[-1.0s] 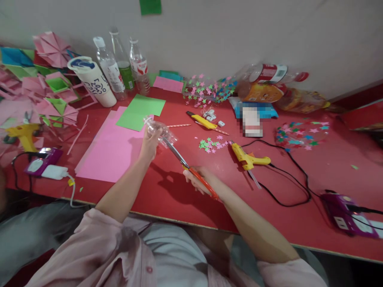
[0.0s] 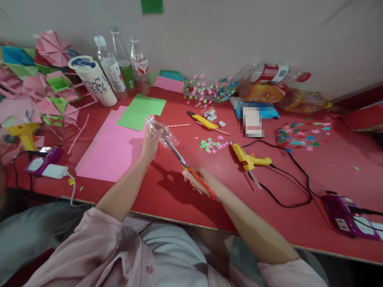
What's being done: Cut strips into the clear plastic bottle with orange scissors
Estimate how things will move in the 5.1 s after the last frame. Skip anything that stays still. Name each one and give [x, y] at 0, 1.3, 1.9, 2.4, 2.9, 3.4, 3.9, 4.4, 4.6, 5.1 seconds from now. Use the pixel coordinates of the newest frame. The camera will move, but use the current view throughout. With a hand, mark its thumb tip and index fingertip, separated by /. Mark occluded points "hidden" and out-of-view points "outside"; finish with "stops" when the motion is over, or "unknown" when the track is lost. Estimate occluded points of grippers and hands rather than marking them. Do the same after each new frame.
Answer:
clear cut plastic bottle top: [162, 132] [164, 134] [169, 138] [169, 138] [171, 139] [170, 139] [173, 140] [172, 141] [172, 140] [164, 134]
orange-handled scissors: [188, 167] [188, 166] [189, 166] [189, 166] [190, 165] [190, 166] [191, 164] [191, 165] [190, 165] [197, 161]
left hand: [163, 127]/[159, 125] [167, 130]/[164, 129] [172, 135]/[169, 134] [172, 134]/[169, 133] [170, 138]/[169, 133] [171, 137]/[169, 131] [170, 141]/[171, 133] [172, 141]/[170, 133] [173, 141]/[171, 135] [169, 136]/[162, 126]
right hand: [178, 170]/[188, 182] [181, 169]/[190, 179] [178, 168]/[187, 179] [181, 169]/[190, 178] [179, 167]/[188, 178] [179, 167]/[189, 178] [180, 165]/[190, 178] [181, 168]/[191, 177] [179, 166]/[189, 178] [184, 159]/[192, 172]

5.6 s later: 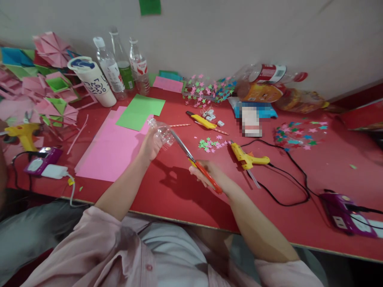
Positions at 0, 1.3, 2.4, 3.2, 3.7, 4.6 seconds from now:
orange-handled scissors: [195, 163] [194, 165] [189, 167] stops
left hand: [159, 124]/[163, 126] [164, 130]/[159, 124] [159, 128]/[152, 128] stops
right hand: [182, 168]/[196, 174] [181, 171]/[196, 178] [178, 175]/[195, 180] [178, 176]/[196, 179] [178, 172]/[192, 179] [176, 171]/[188, 180]

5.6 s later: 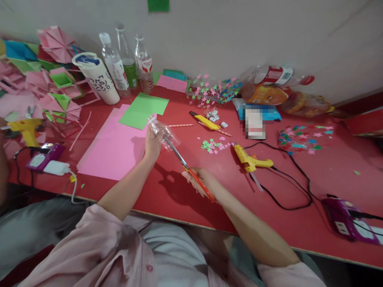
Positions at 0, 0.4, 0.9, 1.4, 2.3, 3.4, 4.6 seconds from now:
clear cut plastic bottle top: [163, 132] [163, 132] [166, 133] [165, 134] [169, 137] hidden [173, 140]

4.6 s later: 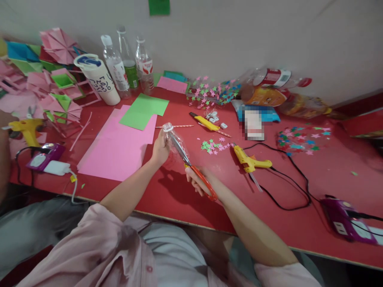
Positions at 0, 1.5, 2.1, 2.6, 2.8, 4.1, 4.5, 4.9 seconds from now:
clear cut plastic bottle top: [174, 140] hidden [172, 141] [172, 141] [171, 140] [159, 133] stops
right hand: [180, 166]/[190, 179] [179, 169]/[189, 181] [184, 165]/[193, 180] [190, 165]/[199, 181] [187, 166]/[195, 182] [181, 176]/[192, 183] [181, 175]/[192, 183] [179, 172]/[191, 182]

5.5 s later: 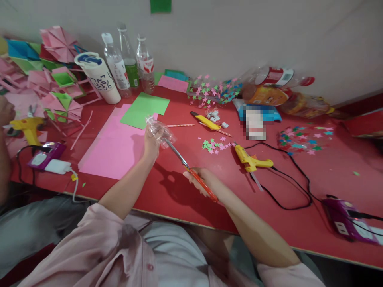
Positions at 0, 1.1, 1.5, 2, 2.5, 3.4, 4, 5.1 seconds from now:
clear cut plastic bottle top: [160, 132] [164, 132] [164, 132] [163, 133] [165, 134] [169, 136] [169, 138] [172, 138]

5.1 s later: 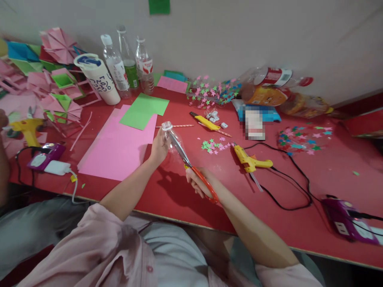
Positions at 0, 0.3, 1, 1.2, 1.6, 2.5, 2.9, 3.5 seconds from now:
clear cut plastic bottle top: [171, 139] [172, 139] [171, 139] [172, 139] [172, 140] [163, 135] [158, 132] [159, 132]
right hand: [181, 166]/[188, 180] [179, 168]/[188, 179] [178, 167]/[188, 179] [181, 166]/[189, 181] [180, 167]/[190, 179] [182, 176]/[194, 184] stops

